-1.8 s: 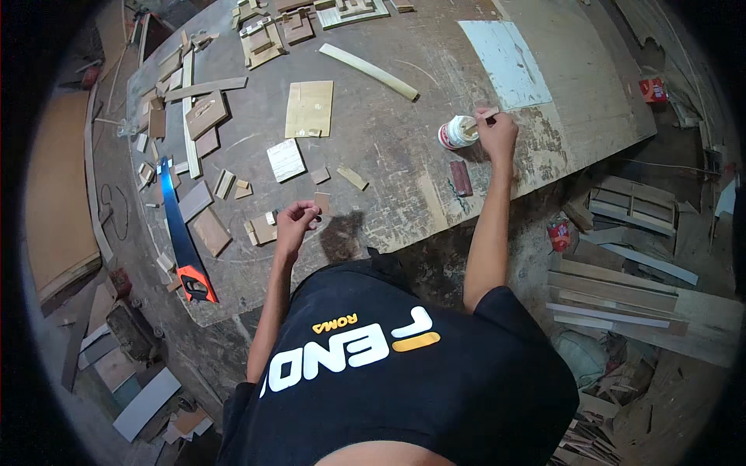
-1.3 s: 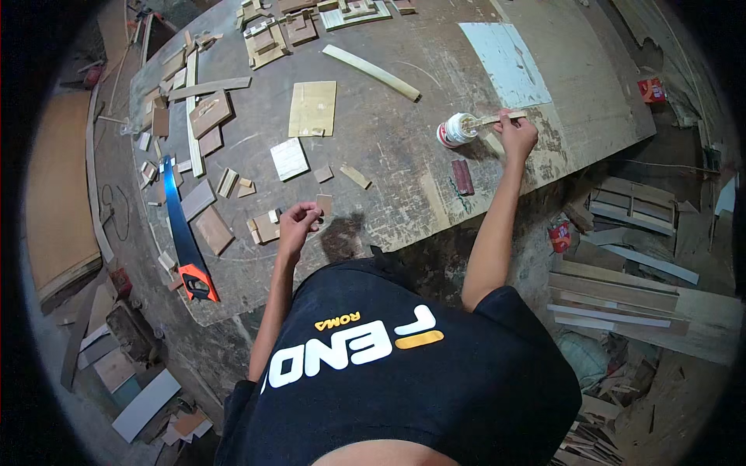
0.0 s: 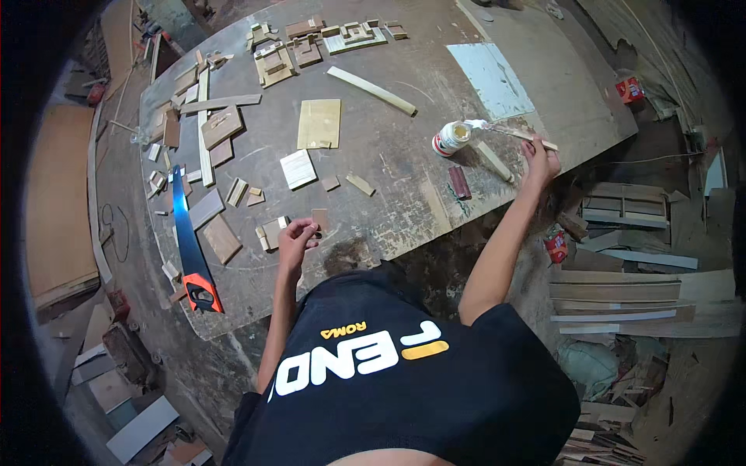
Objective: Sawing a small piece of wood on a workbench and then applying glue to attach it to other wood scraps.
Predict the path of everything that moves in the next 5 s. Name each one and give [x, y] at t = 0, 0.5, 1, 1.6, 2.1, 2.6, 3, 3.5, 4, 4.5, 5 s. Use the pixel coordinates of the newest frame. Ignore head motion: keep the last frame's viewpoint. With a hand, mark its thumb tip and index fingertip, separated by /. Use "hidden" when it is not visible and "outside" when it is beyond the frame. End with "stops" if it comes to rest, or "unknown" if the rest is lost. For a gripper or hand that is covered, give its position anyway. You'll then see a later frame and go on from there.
glue-coated wooden spreader stick: [511, 132] [415, 202] [339, 279] [321, 307] [315, 320] [303, 298] [297, 300] [289, 303] [286, 310] [294, 318] [304, 328]
small square brown plywood piece: [319, 219] [304, 222] [256, 262] [240, 275] [233, 281] [236, 283] [237, 290] [234, 297] [230, 305] [238, 304] [246, 300]
left hand: [312, 227]/[313, 223] [294, 233]/[296, 221] [249, 273]/[249, 250] [234, 288]/[235, 270] [228, 293]/[228, 275] [230, 297]/[230, 277] [232, 304]/[233, 283] [228, 310]/[232, 284] [219, 311]/[226, 287] [228, 312]/[234, 288] [234, 309]/[244, 285]
right hand: [533, 135]/[533, 135] [456, 210]/[453, 209] [383, 300]/[376, 296] [341, 334]/[317, 340] [335, 341]/[311, 348] [318, 342]/[315, 337] [321, 343]/[310, 330] [316, 345]/[319, 329] [315, 349]/[311, 335] [326, 359]/[322, 345] [336, 367]/[330, 354]

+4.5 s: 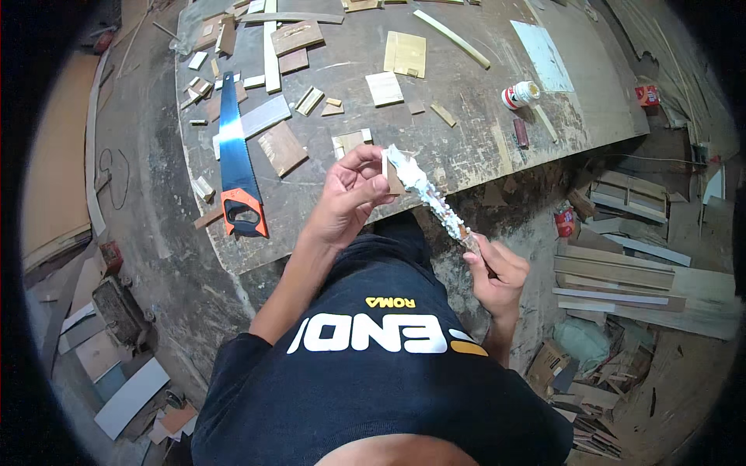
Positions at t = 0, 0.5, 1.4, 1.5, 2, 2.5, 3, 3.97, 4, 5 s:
glue-coated wooden spreader stick: [438, 205] [446, 218] [445, 218] [446, 219] [442, 227] [442, 212] [439, 203] [425, 188] [424, 187] [414, 195]
small square brown plywood piece: [394, 172] [397, 172] [393, 172] [390, 170] [379, 167] [375, 169] [369, 169] [360, 150] [360, 149] [343, 153]
left hand: [382, 179]/[385, 156] [384, 180]/[389, 158] [373, 185]/[382, 153] [371, 183]/[380, 151] [360, 182]/[371, 148] [352, 181]/[368, 150] [349, 178]/[363, 148] [355, 165]/[358, 133] [358, 166]/[358, 133] [349, 169]/[328, 139]
right hand: [468, 253]/[475, 232] [476, 262]/[482, 242] [489, 251]/[474, 268] [495, 253]/[479, 270] [492, 254]/[475, 270] [492, 246]/[474, 261] [484, 249]/[490, 230] [470, 244]/[477, 223] [466, 244]/[473, 223] [450, 253]/[460, 231]

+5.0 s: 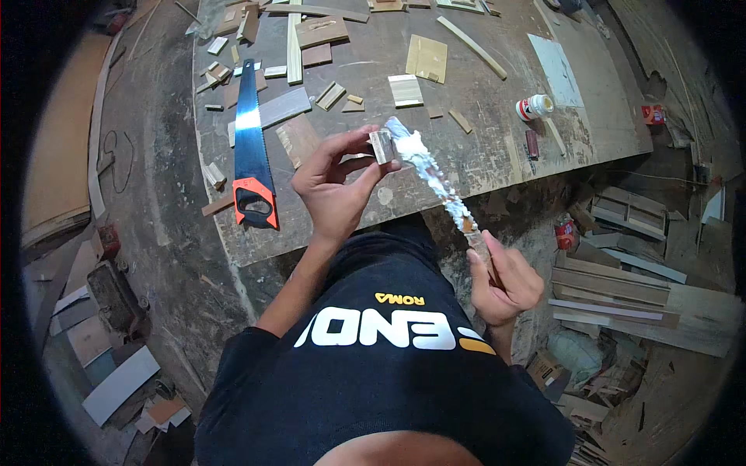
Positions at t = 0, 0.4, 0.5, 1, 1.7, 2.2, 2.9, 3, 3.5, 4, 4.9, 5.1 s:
glue-coated wooden spreader stick: [446, 195] [435, 195] [436, 196] [436, 199] [454, 178] [432, 208] [444, 219] [459, 218] [427, 222] [425, 212] [422, 219] [430, 200]
small square brown plywood piece: [381, 147] [391, 159] [391, 161] [389, 164] [360, 153] [376, 171] [368, 169] [368, 169] [371, 174] [367, 166] [363, 167] [367, 175]
left hand: [385, 163]/[369, 131] [383, 164]/[384, 148] [383, 165]/[385, 151] [376, 166]/[393, 158] [357, 175]/[356, 132] [364, 194]/[383, 147] [356, 191]/[375, 141] [355, 190]/[373, 141] [359, 199]/[376, 145] [354, 192]/[372, 142] [346, 186]/[371, 146] [346, 190]/[374, 150]
right hand: [476, 252]/[489, 232] [464, 256]/[476, 232] [466, 252]/[477, 227] [470, 250]/[480, 227] [489, 240]/[489, 228] [478, 248]/[464, 262] [490, 261]/[484, 255] [493, 264]/[489, 254] [471, 254]/[456, 268] [472, 245]/[457, 259] [475, 244]/[464, 262] [481, 234]/[469, 251]

